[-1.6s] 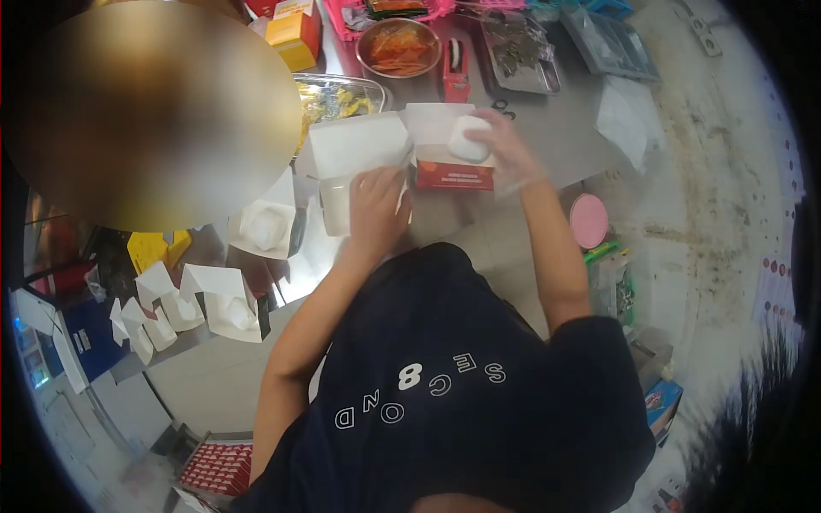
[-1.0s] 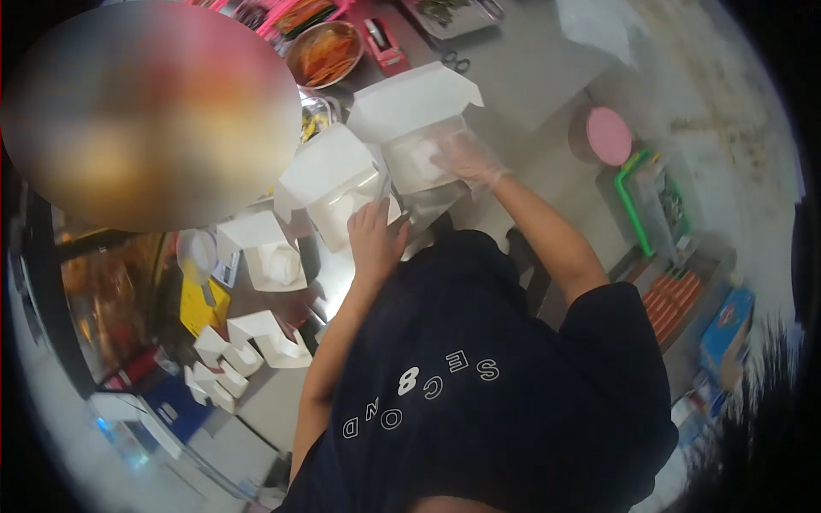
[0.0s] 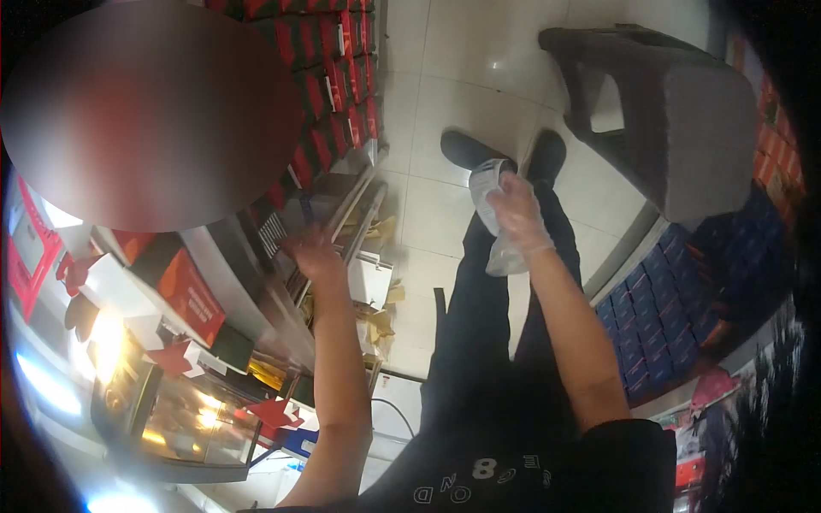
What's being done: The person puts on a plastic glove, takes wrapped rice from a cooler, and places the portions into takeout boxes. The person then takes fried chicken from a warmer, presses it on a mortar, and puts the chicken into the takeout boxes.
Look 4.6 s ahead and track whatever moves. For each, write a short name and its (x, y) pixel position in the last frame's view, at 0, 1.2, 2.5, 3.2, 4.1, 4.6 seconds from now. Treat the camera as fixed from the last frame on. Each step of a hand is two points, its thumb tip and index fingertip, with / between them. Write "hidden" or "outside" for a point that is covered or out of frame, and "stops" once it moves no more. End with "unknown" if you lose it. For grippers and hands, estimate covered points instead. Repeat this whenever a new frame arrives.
red takeout box: hidden hidden (317, 210) outside hidden hidden
printed order receipt: (488, 192) (328, 212) (382, 252) outside hidden hidden
left hand: (284, 236)/(289, 230) (212, 236)/(208, 248) (290, 285)/(297, 253) (263, 497)/(287, 417) unknown
right hand: (489, 197)/(495, 195) (316, 176)/(315, 168) (361, 211)/(363, 213) outside unknown

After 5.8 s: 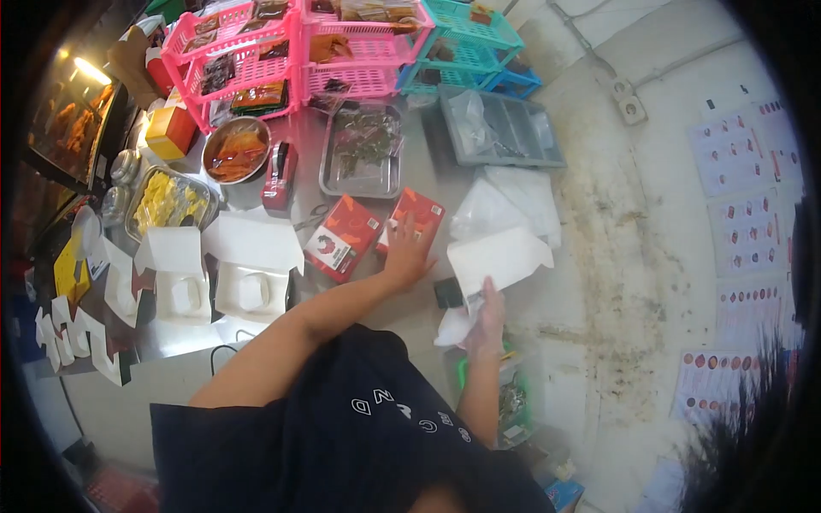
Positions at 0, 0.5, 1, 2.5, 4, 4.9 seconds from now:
red takeout box: (494, 263) (445, 190) (440, 179) stops
red takeout box: (413, 221) (398, 265) (445, 270) (425, 238) (432, 252) (432, 252)
red takeout box: (343, 239) (343, 239) (343, 239) (342, 239) (343, 242) (337, 207)
printed order receipt: (455, 326) (442, 240) (417, 322) (418, 295) (356, 327) (365, 315)
left hand: (435, 261)/(427, 229) (395, 296)/(400, 271) (420, 292)/(423, 266) (358, 257)/(347, 225) (293, 138)/(293, 112) outside
right hand: (487, 279)/(480, 273) (459, 206)/(457, 210) (433, 279)/(435, 282) (440, 271)/(440, 275) (352, 290)/(347, 293) (373, 299)/(369, 288)

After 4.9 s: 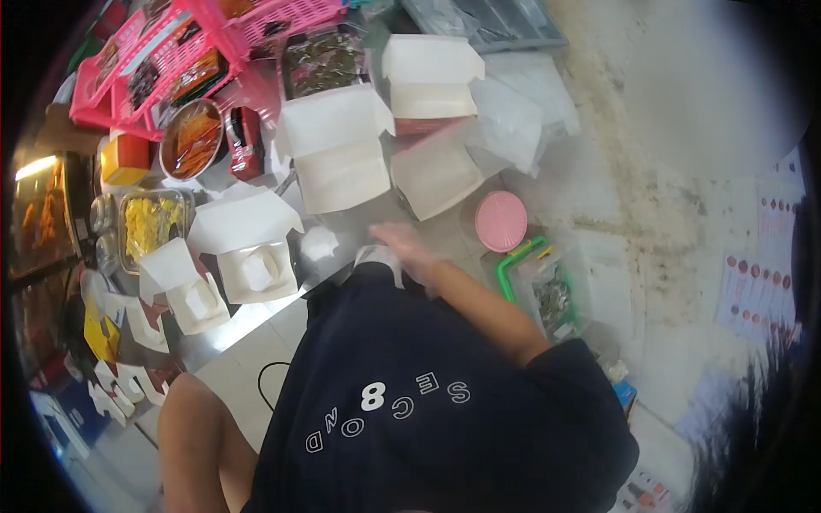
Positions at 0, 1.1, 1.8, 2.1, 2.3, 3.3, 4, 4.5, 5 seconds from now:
printed order receipt: (377, 260) (183, 484) (139, 496) (126, 499) (108, 498) hidden (74, 445) stops
right hand: (380, 241)/(374, 228) (160, 477)/(158, 474) (127, 492)/(126, 490) (116, 495)/(115, 494) unknown

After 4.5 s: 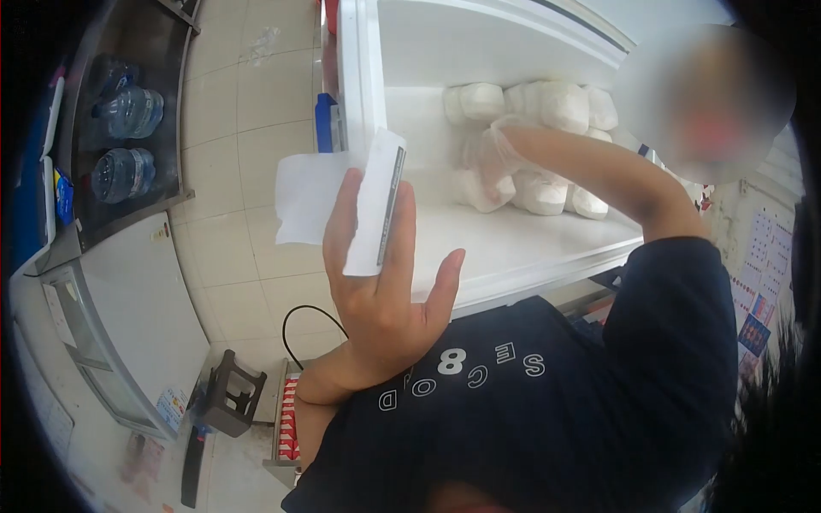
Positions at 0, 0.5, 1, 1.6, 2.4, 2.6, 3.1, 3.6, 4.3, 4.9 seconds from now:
printed order receipt: (341, 199) (343, 203) (341, 201) (371, 220) (657, 322) (651, 318) (690, 275) (686, 252) (697, 212) (703, 211)
wrapped rice portion: hidden hidden hidden (505, 175) (619, 346) (631, 339) (646, 315) (676, 267) (687, 225) (693, 193)
wrapped rice portion: hidden hidden hidden (563, 190) (620, 365) (633, 354) (650, 325) (679, 276) hidden hidden
wrapped rice portion: (484, 189) (479, 188) (479, 190) (571, 197) (604, 373) (619, 361) (641, 334) (672, 282) (699, 198) (700, 203)
left hand: (444, 258)/(404, 190) (447, 260)/(405, 195) (449, 259)/(406, 195) (454, 267)/(431, 207) (649, 331)/(657, 324) (646, 323)/(653, 317) (687, 279)/(691, 276) (684, 253)/(688, 250) (697, 216)/(697, 210) (703, 214)/(702, 210)
right hand: (480, 193)/(467, 189) (487, 193)/(469, 188) (477, 191)/(457, 187) (624, 219)/(554, 169) (621, 382)/(620, 356) (637, 367)/(630, 351) (652, 339)/(648, 325) (681, 285)/(678, 276) (709, 202)/(704, 196) (700, 200)/(696, 191)

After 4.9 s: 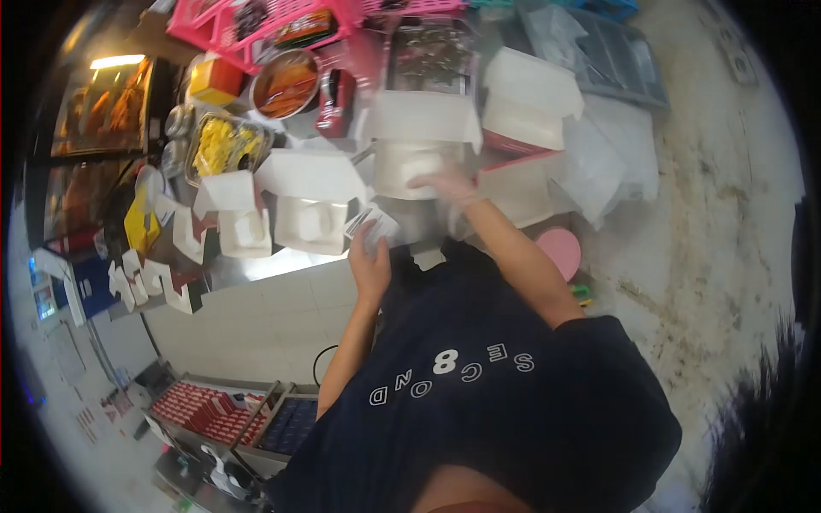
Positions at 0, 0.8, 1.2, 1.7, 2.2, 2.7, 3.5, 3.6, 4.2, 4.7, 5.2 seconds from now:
printed order receipt: (372, 227) (402, 225) (392, 220) (392, 215) (263, 299) (177, 400) (161, 418) (158, 424) (208, 448) (237, 479) (252, 491)
wrapped rice portion: (452, 190) (516, 204) (512, 213) (550, 120) hidden hidden hidden hidden hidden hidden hidden
left hand: (381, 239)/(374, 223) (409, 233)/(400, 219) (401, 228)/(392, 214) (397, 224)/(371, 197) (223, 318)/(226, 282) (202, 411)/(161, 391) (169, 419)/(157, 418) (164, 423)/(154, 423) (209, 447)/(207, 449) (232, 475)/(237, 477) (244, 488)/(250, 485)
right hand: (410, 185)/(434, 155) (520, 210)/(511, 204) (513, 223)/(516, 199) (556, 130)/(554, 107) (521, 130)/(515, 110) (316, 159)/(320, 123) (133, 315)/(130, 305) (122, 327)/(119, 320) (166, 398)/(165, 394) (179, 383)/(179, 378) (183, 415)/(183, 412)

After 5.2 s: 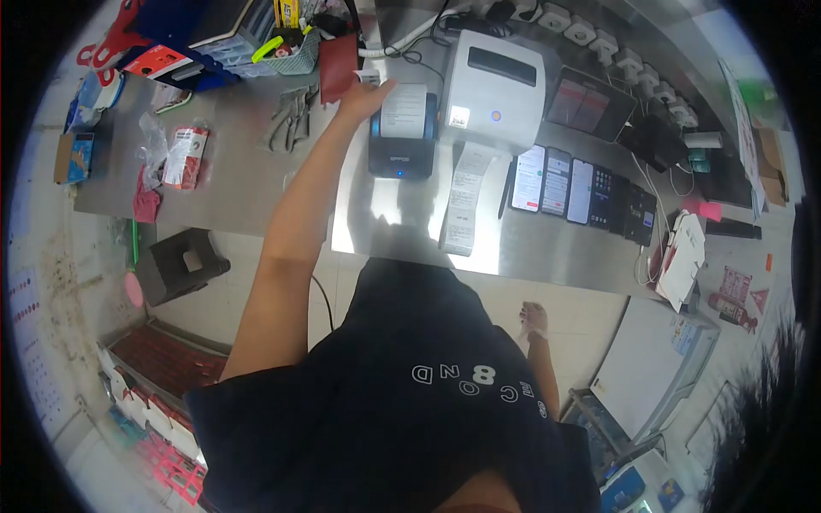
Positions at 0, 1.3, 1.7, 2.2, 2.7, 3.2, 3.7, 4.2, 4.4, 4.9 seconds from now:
printed order receipt: (369, 78) (367, 46) hidden hidden hidden hidden hidden hidden hidden hidden
printed order receipt: (404, 110) (406, 89) (406, 83) (403, 84) (402, 81) (406, 37) (596, 276) (522, 506) outside outside
left hand: (394, 89)/(380, 94) (401, 59)/(401, 62) (398, 45)/(398, 50) (395, 15)/(396, 17) outside outside (591, 255)/(619, 229) (514, 508)/(523, 508) outside outside
right hand: (525, 301)/(524, 301) (494, 307)/(493, 309) (496, 302)/(495, 304) (492, 302)/(491, 304) (483, 311)/(487, 312) (488, 315)/(485, 318) (448, 383)/(446, 382) (372, 449)/(370, 446) (363, 486)/(361, 483) outside

